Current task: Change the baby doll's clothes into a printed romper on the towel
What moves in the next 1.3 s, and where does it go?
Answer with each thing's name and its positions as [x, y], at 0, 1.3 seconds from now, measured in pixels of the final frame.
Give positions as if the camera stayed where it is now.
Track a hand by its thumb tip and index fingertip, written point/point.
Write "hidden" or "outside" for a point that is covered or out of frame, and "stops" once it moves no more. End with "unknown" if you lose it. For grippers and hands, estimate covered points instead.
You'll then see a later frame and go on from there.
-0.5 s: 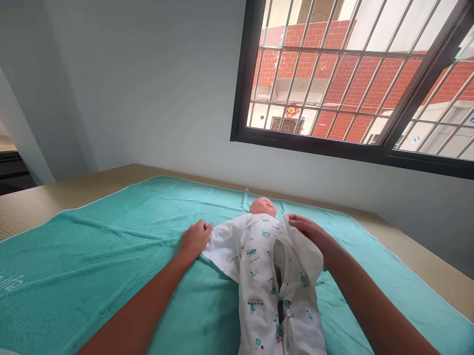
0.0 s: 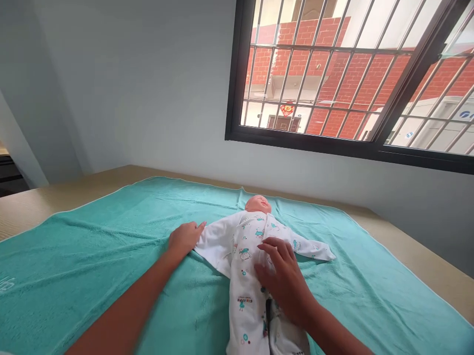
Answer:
left hand: [205, 222]/[196, 237] [228, 218]/[221, 221]
right hand: [262, 264]/[258, 248] [263, 275]/[261, 244]

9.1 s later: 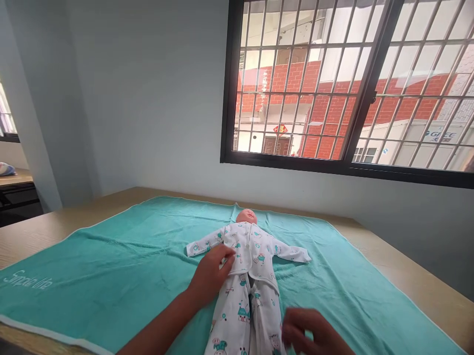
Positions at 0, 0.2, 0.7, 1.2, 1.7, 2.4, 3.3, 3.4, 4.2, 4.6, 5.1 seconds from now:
left hand: [233, 255]/[237, 256] [245, 221]/[246, 218] [243, 223]/[248, 223] [245, 218]/[245, 220] [246, 223]/[245, 225] [246, 219]/[246, 222] [250, 220]/[247, 220] [249, 221]/[246, 220] [246, 226]/[243, 216] [244, 224]/[243, 219] [245, 224]/[248, 224]
right hand: [278, 329]/[285, 353] [263, 238]/[263, 246] [247, 221]/[249, 225] [248, 215]/[248, 224] [248, 225]/[253, 228] [248, 218]/[248, 223] [247, 224]/[246, 224] stops

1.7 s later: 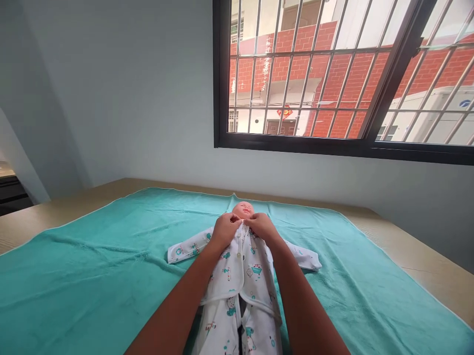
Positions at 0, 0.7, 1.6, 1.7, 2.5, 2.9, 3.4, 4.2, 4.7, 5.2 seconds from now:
left hand: [242, 221]/[241, 223] [242, 216]/[242, 220] [246, 217]/[243, 217] [245, 218]/[242, 217] [241, 225]/[238, 211] [239, 222]/[239, 215] [241, 222]/[245, 222] [231, 232]/[236, 233] [235, 240]/[239, 237] [236, 233]/[238, 232]
right hand: [245, 222]/[251, 226] [244, 215]/[245, 220] [244, 223]/[242, 221] [244, 224]/[243, 223] [242, 224]/[241, 221] [242, 222]/[240, 224] [244, 222]/[242, 225] [237, 237]/[246, 241] [245, 236]/[250, 244] [241, 236]/[243, 241]

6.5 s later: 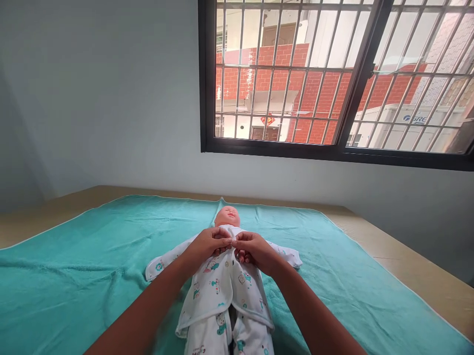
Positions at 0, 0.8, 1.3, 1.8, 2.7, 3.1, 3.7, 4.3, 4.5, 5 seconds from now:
left hand: [234, 240]/[231, 243] [232, 241]/[231, 241] [234, 240]/[230, 241] [232, 239]/[232, 243] [231, 240]/[233, 238] [230, 241]/[232, 238] [220, 259]/[226, 257] [227, 277]/[232, 272] [229, 275]/[232, 271] [233, 268]/[232, 272]
right hand: [234, 242]/[237, 246] [233, 248]/[234, 246] [237, 238]/[236, 245] [231, 246]/[235, 248] [233, 241]/[237, 248] [234, 243]/[235, 247] [231, 244]/[232, 246] [229, 278]/[240, 284] [235, 270]/[239, 281] [238, 265]/[241, 278]

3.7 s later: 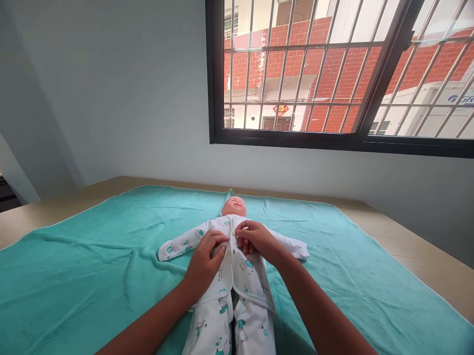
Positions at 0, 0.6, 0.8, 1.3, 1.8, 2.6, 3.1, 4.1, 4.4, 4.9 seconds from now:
left hand: [225, 246]/[231, 245] [232, 263]/[236, 258] [233, 261]/[237, 258] [237, 254]/[236, 258] [237, 253]/[238, 258] [238, 256]/[240, 260] [238, 258]/[239, 261] [239, 259]/[238, 263] [238, 257]/[238, 262] [236, 254]/[237, 256]
right hand: [236, 233]/[238, 235] [233, 263]/[244, 270] [239, 256]/[244, 267] [242, 252]/[245, 265] [241, 254]/[243, 272] [238, 254]/[241, 272] [240, 251]/[242, 266] [239, 266]/[239, 265] [238, 265]/[238, 265] [236, 265]/[241, 269]

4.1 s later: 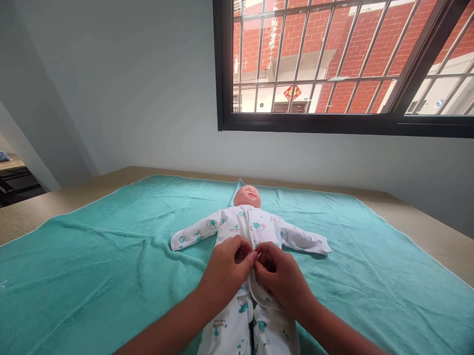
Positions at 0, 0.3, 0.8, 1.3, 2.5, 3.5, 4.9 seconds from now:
left hand: [256, 254]/[253, 259] [254, 253]/[254, 258] [252, 249]/[253, 251] [253, 251]/[251, 255] [255, 251]/[251, 251] [253, 255]/[256, 249] [249, 249]/[247, 239]
right hand: [255, 261]/[254, 260] [254, 260]/[254, 260] [252, 260]/[257, 264] [257, 252]/[258, 263] [258, 251]/[255, 259] [255, 263]/[253, 257] [261, 259]/[250, 254]

